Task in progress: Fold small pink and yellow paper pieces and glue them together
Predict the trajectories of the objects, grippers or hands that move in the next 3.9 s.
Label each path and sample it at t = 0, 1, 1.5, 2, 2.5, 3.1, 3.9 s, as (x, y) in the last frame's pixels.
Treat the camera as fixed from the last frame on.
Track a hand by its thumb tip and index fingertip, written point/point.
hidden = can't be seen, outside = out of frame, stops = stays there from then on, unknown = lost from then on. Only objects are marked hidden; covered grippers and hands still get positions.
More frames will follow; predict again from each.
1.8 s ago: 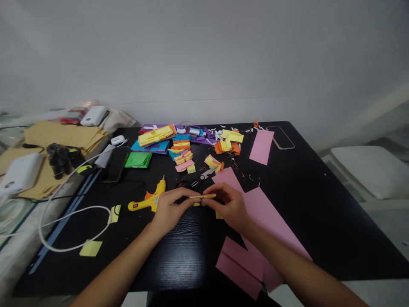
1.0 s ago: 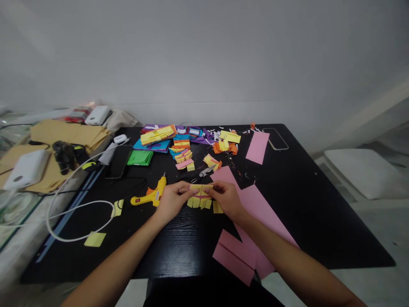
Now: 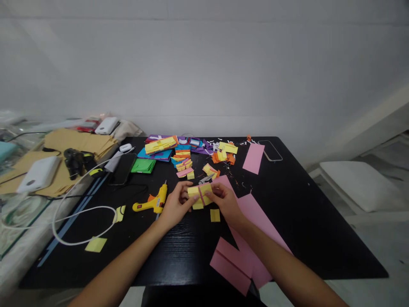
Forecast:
left hand: (198, 195)/(193, 185) (199, 196)/(193, 197) (197, 194)/(192, 197) (198, 196)/(191, 198) (191, 190)/(187, 184) (200, 200)/(194, 189) (200, 195)/(190, 184)
right hand: (204, 192)/(207, 190) (203, 195)/(206, 194) (201, 198)/(206, 195) (202, 197)/(211, 192) (212, 190)/(209, 183) (213, 189)/(210, 184) (203, 195)/(204, 191)

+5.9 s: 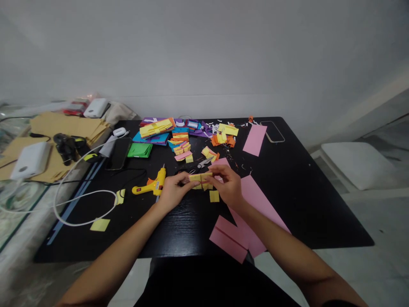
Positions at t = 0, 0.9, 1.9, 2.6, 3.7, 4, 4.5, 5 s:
left hand: (200, 182)/(197, 183) (199, 177)/(196, 181) (198, 176)/(196, 181) (197, 175)/(196, 180) (200, 178)/(198, 180) (198, 177)/(196, 181) (197, 175)/(196, 181) (194, 175)/(193, 170)
right hand: (205, 176)/(208, 170) (206, 172)/(203, 170) (200, 179)/(203, 175) (198, 184)/(201, 177) (201, 176)/(206, 180) (203, 173)/(208, 178) (204, 172)/(207, 175) (202, 176)/(203, 168)

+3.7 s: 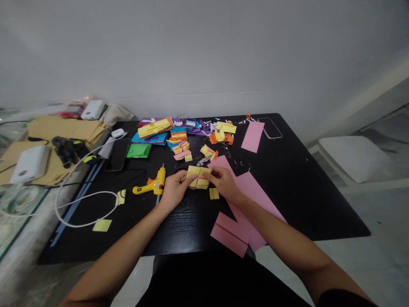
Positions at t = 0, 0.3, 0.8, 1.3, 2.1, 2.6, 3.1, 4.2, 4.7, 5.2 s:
yellow and pink folded paper assembly: (199, 177) (200, 175) (201, 174) (200, 172) (200, 170) (201, 171) (201, 170) (200, 171) (229, 155) (238, 161)
left hand: (199, 176)/(197, 178) (198, 175)/(196, 180) (196, 174)/(195, 179) (193, 173)/(193, 169) (198, 180)/(192, 164) (199, 181)/(194, 164) (199, 181)/(193, 164) (197, 180)/(191, 164) (196, 179)/(195, 181) (200, 186)/(201, 187)
right hand: (201, 174)/(205, 178) (202, 171)/(207, 176) (204, 170)/(207, 173) (201, 174)/(202, 166) (204, 172)/(205, 165) (204, 172)/(204, 165) (205, 172)/(210, 165) (202, 175)/(205, 171) (230, 155)/(232, 148) (228, 226)/(216, 210)

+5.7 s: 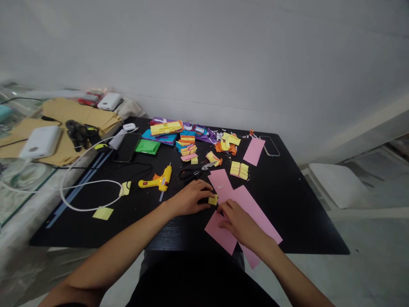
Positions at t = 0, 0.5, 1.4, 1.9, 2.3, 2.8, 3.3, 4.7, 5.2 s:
creased pink paper piece: (222, 232) (221, 221) (208, 183) (208, 179) (207, 177) (207, 183) (208, 179) (206, 187) (206, 188)
small yellow paper square: (213, 200) (203, 181) hidden hidden hidden hidden hidden (208, 176) (208, 176)
left hand: (210, 206)/(215, 199) (204, 186)/(207, 178) (204, 179)/(200, 175) (204, 177)/(200, 177) (203, 175)/(198, 176) (200, 179)/(200, 179) (196, 179)/(199, 182) (203, 182)/(201, 180) (204, 182)/(201, 180)
right hand: (221, 222)/(217, 214) (216, 212)/(216, 206) (206, 184)/(206, 178) (209, 179)/(209, 178) (210, 179)/(209, 179) (212, 178)/(210, 178) (209, 179)/(208, 177) (207, 182)/(207, 179) (207, 183)/(207, 180)

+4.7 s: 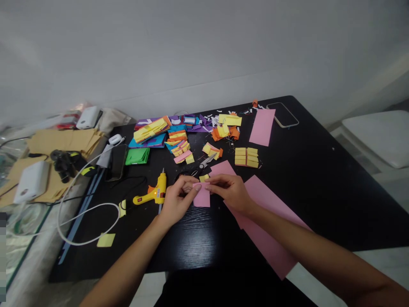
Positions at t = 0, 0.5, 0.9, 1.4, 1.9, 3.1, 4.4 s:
right hand: (204, 187)/(205, 182) (204, 188)/(205, 183) (204, 188)/(205, 184) (205, 186)/(206, 184) (205, 188)/(203, 189) (205, 186)/(204, 177) (204, 186)/(208, 191)

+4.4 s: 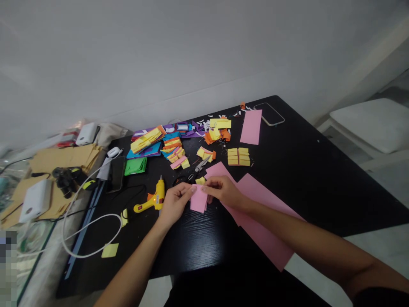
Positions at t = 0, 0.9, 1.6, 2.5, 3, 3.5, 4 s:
left hand: (198, 188)/(196, 194) (203, 194)/(198, 204) (200, 193)/(198, 201) (196, 190)/(194, 195) (200, 195)/(198, 198) (197, 193)/(196, 197) (197, 194)/(197, 192)

